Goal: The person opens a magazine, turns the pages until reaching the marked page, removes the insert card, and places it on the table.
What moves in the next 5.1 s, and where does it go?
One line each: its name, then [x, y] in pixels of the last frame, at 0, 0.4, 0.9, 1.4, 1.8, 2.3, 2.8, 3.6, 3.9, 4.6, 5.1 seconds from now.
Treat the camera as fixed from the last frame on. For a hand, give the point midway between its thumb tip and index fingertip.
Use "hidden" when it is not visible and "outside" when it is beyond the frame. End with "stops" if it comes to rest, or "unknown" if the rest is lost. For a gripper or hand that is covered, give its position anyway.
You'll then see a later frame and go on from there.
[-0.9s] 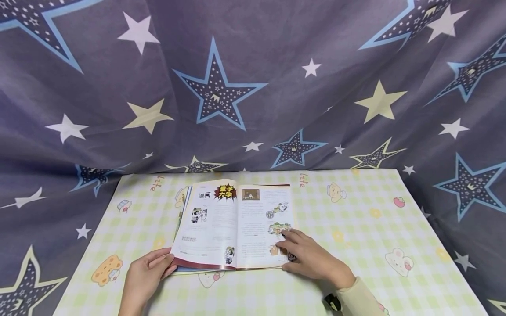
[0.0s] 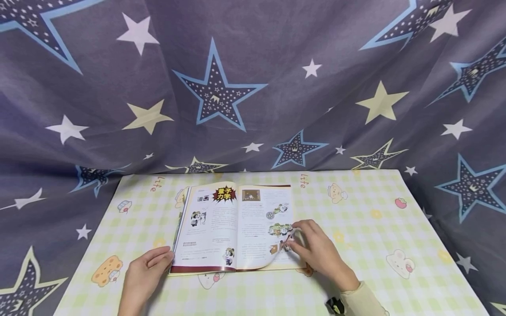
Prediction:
left hand: [168, 249] [194, 237] [236, 231] [248, 236] [238, 237] [193, 243] [171, 251] [168, 248] [183, 242] [230, 231] [247, 234]
right hand: [283, 234] [278, 233] [264, 241] [261, 245] [263, 246] [266, 257] [267, 256] [280, 235] [281, 228] [268, 238] [263, 240]

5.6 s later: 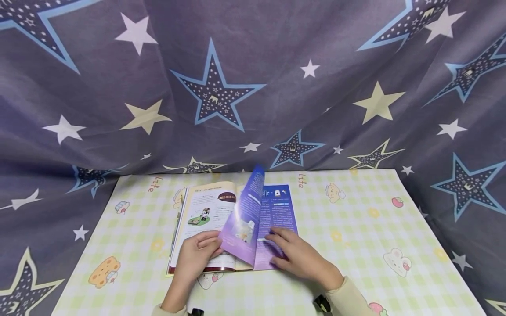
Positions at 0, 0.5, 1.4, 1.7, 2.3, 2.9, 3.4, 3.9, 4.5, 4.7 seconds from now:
left hand: [215, 235] [173, 247] [163, 250] [166, 247] [199, 234] [240, 234] [242, 237] [202, 241] [171, 249] [170, 248]
right hand: [261, 247] [263, 254] [279, 246] [284, 236] [273, 236] [261, 242] [259, 243] [258, 254] [262, 256] [267, 255]

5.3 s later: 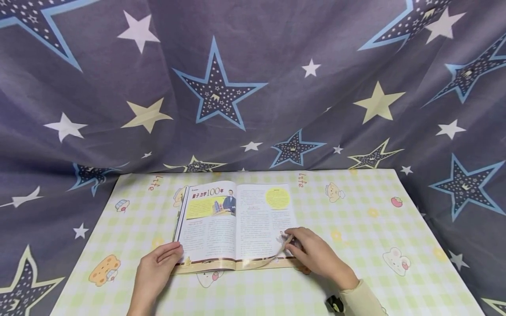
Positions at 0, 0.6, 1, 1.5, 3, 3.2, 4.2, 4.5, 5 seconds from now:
left hand: [176, 244] [204, 236] [226, 229] [244, 235] [166, 247] [166, 247] [169, 242] [177, 237] [209, 232]
right hand: [278, 238] [275, 234] [266, 239] [260, 246] [264, 256] [265, 256] [282, 239] [278, 236] [265, 241]

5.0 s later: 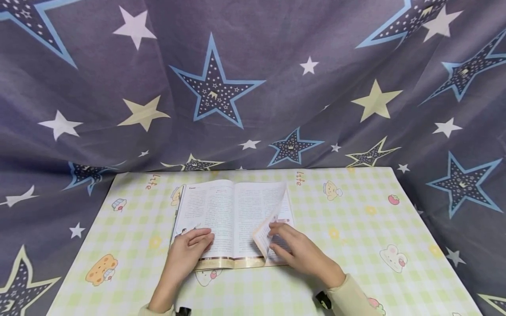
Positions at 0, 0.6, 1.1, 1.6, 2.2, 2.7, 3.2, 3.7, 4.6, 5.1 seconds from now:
left hand: [207, 231] [242, 227] [214, 229] [170, 245] [166, 247] [164, 244] [175, 239] [192, 235] [230, 228] [234, 232]
right hand: [264, 239] [256, 242] [255, 244] [249, 251] [252, 253] [266, 249] [277, 232] [282, 233] [257, 239] [253, 242]

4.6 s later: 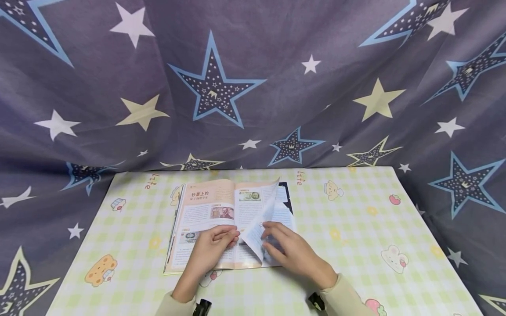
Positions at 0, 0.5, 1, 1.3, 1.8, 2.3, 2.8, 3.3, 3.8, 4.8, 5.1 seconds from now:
left hand: [230, 229] [234, 233] [186, 242] [166, 247] [162, 249] [161, 249] [164, 242] [197, 235] [227, 230] [225, 234] [194, 238]
right hand: [257, 240] [253, 243] [251, 249] [249, 254] [252, 255] [266, 255] [281, 242] [284, 232] [268, 230] [255, 239] [254, 247]

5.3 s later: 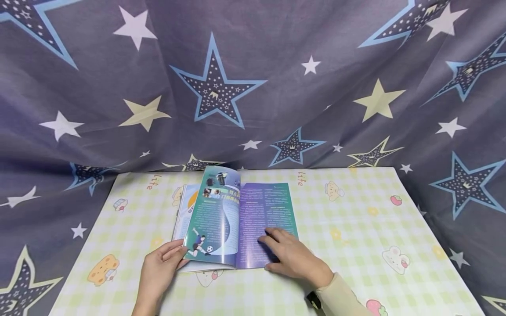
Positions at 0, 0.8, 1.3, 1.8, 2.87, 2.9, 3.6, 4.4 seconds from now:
left hand: [181, 242] [165, 248] [162, 244] [167, 241] [233, 230] [235, 230] [219, 232] [164, 248]
right hand: [255, 250] [257, 253] [270, 249] [282, 243] [263, 242] [263, 242] [258, 244] [255, 254]

